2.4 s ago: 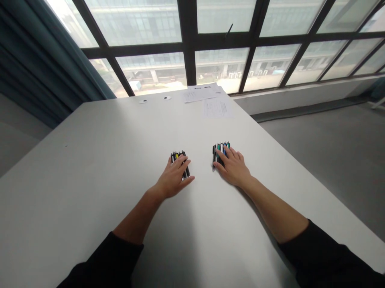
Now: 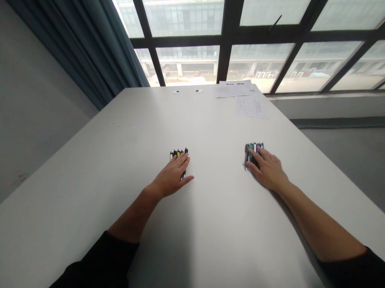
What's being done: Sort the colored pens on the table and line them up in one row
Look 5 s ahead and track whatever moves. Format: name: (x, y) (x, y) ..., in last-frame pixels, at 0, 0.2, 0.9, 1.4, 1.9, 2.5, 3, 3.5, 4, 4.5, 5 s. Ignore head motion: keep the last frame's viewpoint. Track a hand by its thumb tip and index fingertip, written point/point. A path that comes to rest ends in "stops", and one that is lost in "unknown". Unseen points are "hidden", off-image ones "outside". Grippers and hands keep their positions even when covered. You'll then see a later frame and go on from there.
left hand: (194, 177)/(191, 159) (193, 176)/(190, 159) (192, 175)/(190, 160) (236, 166)/(235, 158) (245, 158)/(243, 157) (247, 163)/(248, 161) (253, 163)/(254, 162) (258, 175)/(260, 160) (255, 172)/(260, 160) (257, 171)/(259, 162) (254, 174)/(251, 165)

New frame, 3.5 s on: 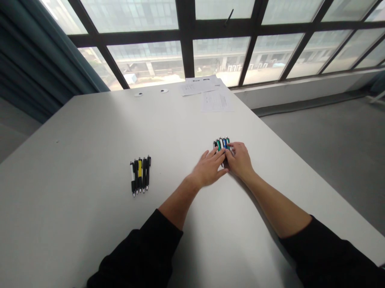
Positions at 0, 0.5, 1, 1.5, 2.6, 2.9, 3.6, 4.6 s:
bunch of black, green and white pens: (218, 151) (218, 151) (219, 151) (215, 151) (171, 167) (172, 167) (167, 167) (158, 169)
left hand: (227, 170)/(229, 154) (226, 167)/(228, 155) (227, 166)/(228, 157) (224, 170)/(222, 160) (179, 188)/(179, 175) (179, 188)/(180, 176) (176, 188)/(177, 174) (167, 189)/(168, 175)

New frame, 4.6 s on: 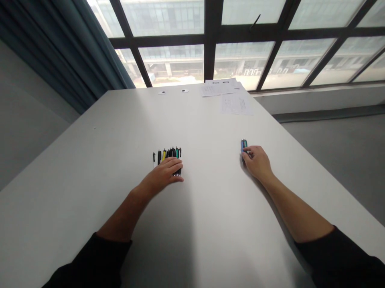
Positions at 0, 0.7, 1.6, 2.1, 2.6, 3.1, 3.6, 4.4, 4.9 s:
pair of blue and green pens: (244, 150) (244, 150) (244, 150) (244, 150) (245, 151) (241, 152) (196, 156) (191, 158) (189, 159)
left hand: (184, 180)/(185, 167) (183, 175)/(184, 166) (173, 164)/(172, 155) (178, 173)/(174, 153) (180, 174)/(175, 153) (181, 173)/(175, 153) (182, 174)/(177, 153) (184, 176)/(181, 153) (188, 178)/(187, 158)
right hand: (244, 153)/(242, 150) (244, 153)/(242, 150) (243, 153)/(243, 149) (242, 153)/(244, 150) (240, 154)/(244, 153) (239, 156)/(242, 159) (194, 160)/(196, 164) (193, 161)/(192, 159) (191, 162)/(188, 161)

